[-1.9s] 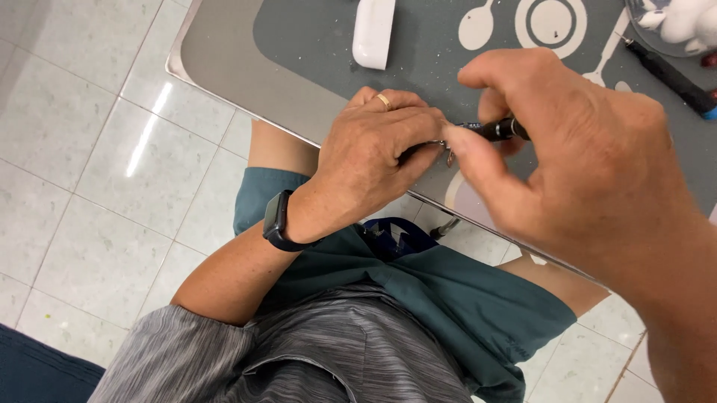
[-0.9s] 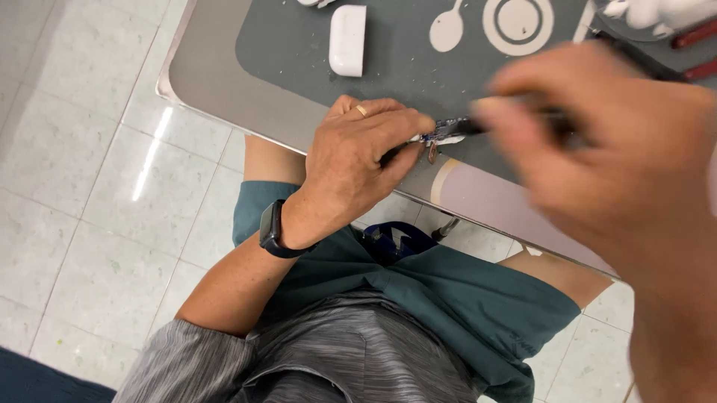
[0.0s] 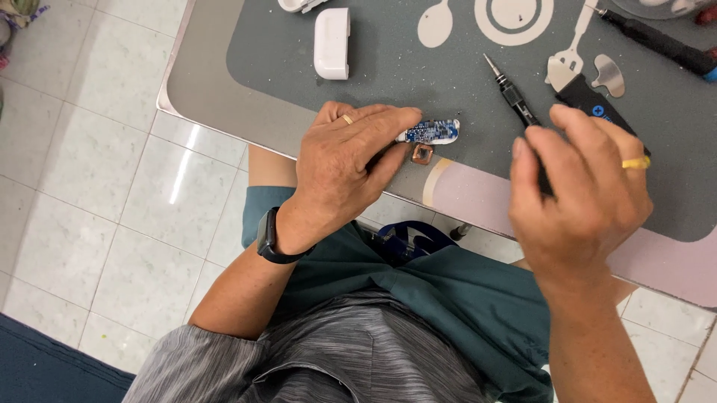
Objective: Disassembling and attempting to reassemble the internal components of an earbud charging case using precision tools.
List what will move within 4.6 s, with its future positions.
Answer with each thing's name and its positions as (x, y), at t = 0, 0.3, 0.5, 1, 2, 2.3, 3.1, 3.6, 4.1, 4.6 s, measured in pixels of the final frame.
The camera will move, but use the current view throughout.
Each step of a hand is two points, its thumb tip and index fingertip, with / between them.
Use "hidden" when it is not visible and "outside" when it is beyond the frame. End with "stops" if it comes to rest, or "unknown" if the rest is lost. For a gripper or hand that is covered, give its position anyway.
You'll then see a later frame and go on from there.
earbud case inner assembly with circuit board and coil: (429, 134) (428, 132) (422, 135) (424, 133) (442, 128) (450, 143) (457, 151) (450, 157) (450, 158) (456, 158)
left hand: (407, 133)/(416, 119) (410, 148)/(413, 117) (411, 152)/(411, 116) (408, 151)/(412, 114) (411, 136)/(417, 119) (416, 145)/(434, 126) (441, 159)/(447, 137) (440, 166)/(447, 133) (436, 161)/(446, 139) (437, 160)/(447, 147)
right hand: (529, 125)/(531, 131) (431, 150)/(448, 149) (442, 139)/(439, 142) (439, 135)/(438, 137) (456, 144)/(476, 94) (458, 159)/(465, 114) (462, 161)/(469, 127) (465, 162)/(470, 137) (473, 159)/(474, 131) (470, 162)/(473, 138)

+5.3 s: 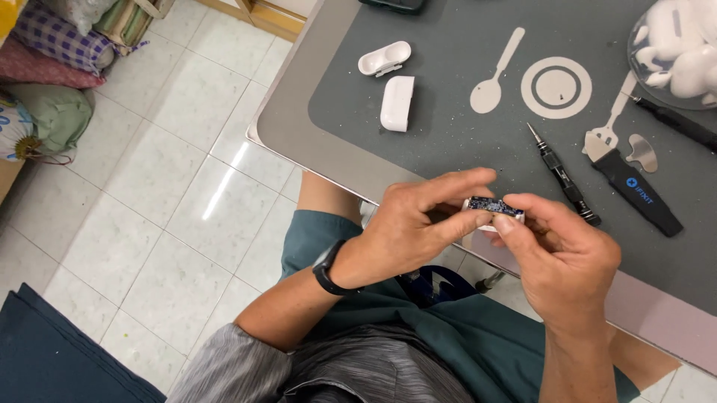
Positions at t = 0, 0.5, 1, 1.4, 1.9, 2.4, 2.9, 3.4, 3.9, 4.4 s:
earbud case inner assembly with circuit board and coil: (492, 210) (513, 202) (534, 196) (543, 189) (543, 189) (512, 193) (504, 199) (502, 191) (519, 171) (512, 171)
white oval earbud case lid: (384, 58) (389, 60) (420, 120) (483, 175) (491, 174) (484, 165) (490, 171) (444, 145) (462, 172) (473, 168)
left hand: (483, 217)/(490, 176) (372, 79)/(390, 39) (408, 135)/(414, 126) (481, 204)/(486, 147) (508, 193)/(525, 153) (477, 169)/(496, 137) (479, 182)/(494, 144) (441, 157)/(450, 121) (469, 161)/(479, 152) (484, 175)/(481, 133)
right hand: (501, 218)/(509, 198) (527, 206)/(542, 186) (554, 202)/(568, 191) (551, 203)/(576, 190) (543, 200)/(563, 196) (513, 201)/(524, 184) (506, 188)/(518, 185) (507, 210)/(515, 200) (508, 196)/(510, 210) (503, 193)/(506, 211)

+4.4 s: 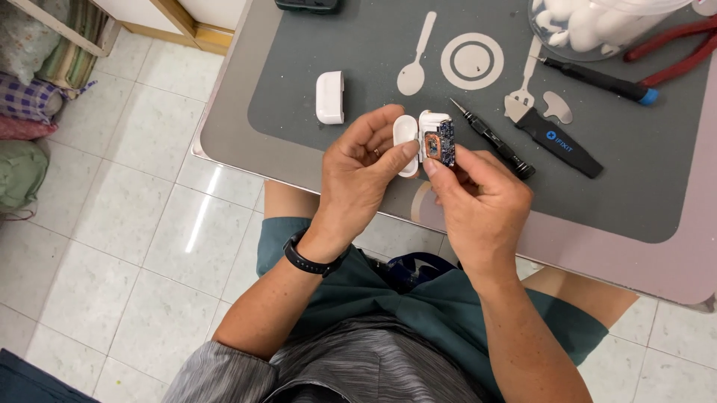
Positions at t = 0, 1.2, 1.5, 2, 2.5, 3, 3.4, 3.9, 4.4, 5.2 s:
earbud case inner assembly with circuit board and coil: (437, 140) (444, 143) (436, 152) (444, 148) (463, 144) (462, 139) (476, 139) (476, 141) (469, 148) (471, 150)
white oval earbud case lid: (406, 144) (407, 153) (400, 133) (400, 145) (431, 150) (443, 176) (446, 180) (439, 166) stops
left hand: (411, 148)/(403, 110) (417, 152)/(412, 124) (411, 143)/(415, 122) (404, 152)/(407, 139) (421, 157)/(416, 150) (453, 174)/(434, 129) (458, 181)/(439, 143) (450, 176)/(433, 127) (453, 176)/(445, 132) (451, 166)/(443, 136)
right hand: (433, 162)/(438, 178) (440, 166)/(443, 164) (444, 162)/(440, 155) (452, 159)/(452, 148) (466, 156)/(464, 145) (467, 160)/(479, 144) (477, 158)/(488, 141) (478, 162)/(490, 143) (467, 170)/(484, 149) (469, 170)/(479, 153)

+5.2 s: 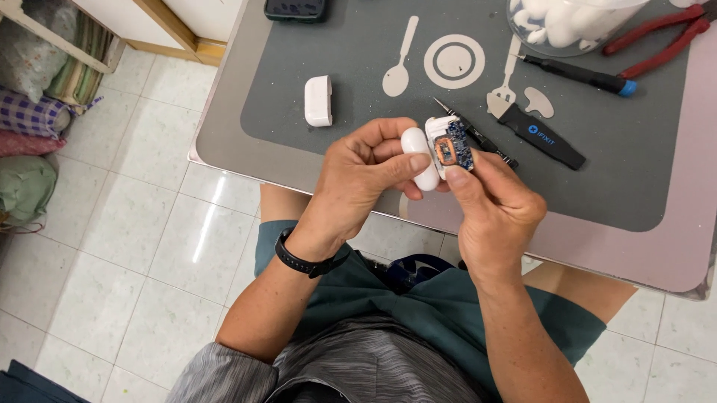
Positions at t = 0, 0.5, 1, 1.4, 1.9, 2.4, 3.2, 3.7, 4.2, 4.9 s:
earbud case inner assembly with circuit board and coil: (450, 146) (450, 146) (453, 150) (455, 149) (452, 149) (452, 152) (451, 153) (457, 156) (459, 158) (452, 154)
left hand: (430, 161)/(423, 133) (427, 161)/(423, 131) (424, 169)/(423, 130) (416, 160)/(419, 123) (421, 164)/(425, 128) (406, 159)/(412, 124) (422, 166)/(422, 133) stops
right hand: (449, 166)/(458, 148) (453, 168)/(456, 153) (451, 177)/(459, 160) (455, 174)/(462, 157) (453, 172)/(461, 155) (460, 176)/(461, 159) (450, 175)/(460, 158) (464, 177)/(468, 161) (470, 179)/(476, 161) (461, 178)/(468, 162)

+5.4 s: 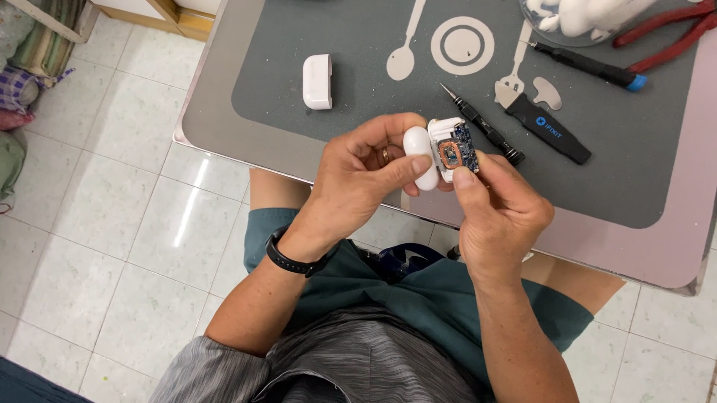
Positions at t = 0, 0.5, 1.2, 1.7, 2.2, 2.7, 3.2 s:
earbud case inner assembly with circuit board and coil: (454, 148) (455, 151) (453, 146) (450, 146) (427, 162) (428, 167) (446, 145)
white oval earbud case lid: (420, 158) (425, 160) (425, 157) (423, 162) (400, 158) (401, 170) (412, 150)
left hand: (433, 161)/(429, 125) (425, 165)/(423, 125) (424, 159)/(421, 113) (429, 160)/(423, 120) (405, 158)/(402, 113) (406, 169)/(410, 124) (414, 150)/(405, 111)
right hand: (459, 171)/(466, 156) (462, 172)/(469, 157) (463, 170)/(467, 156) (457, 167)/(465, 151) (432, 181)/(447, 164) (424, 186)/(441, 175) (454, 165)/(463, 150)

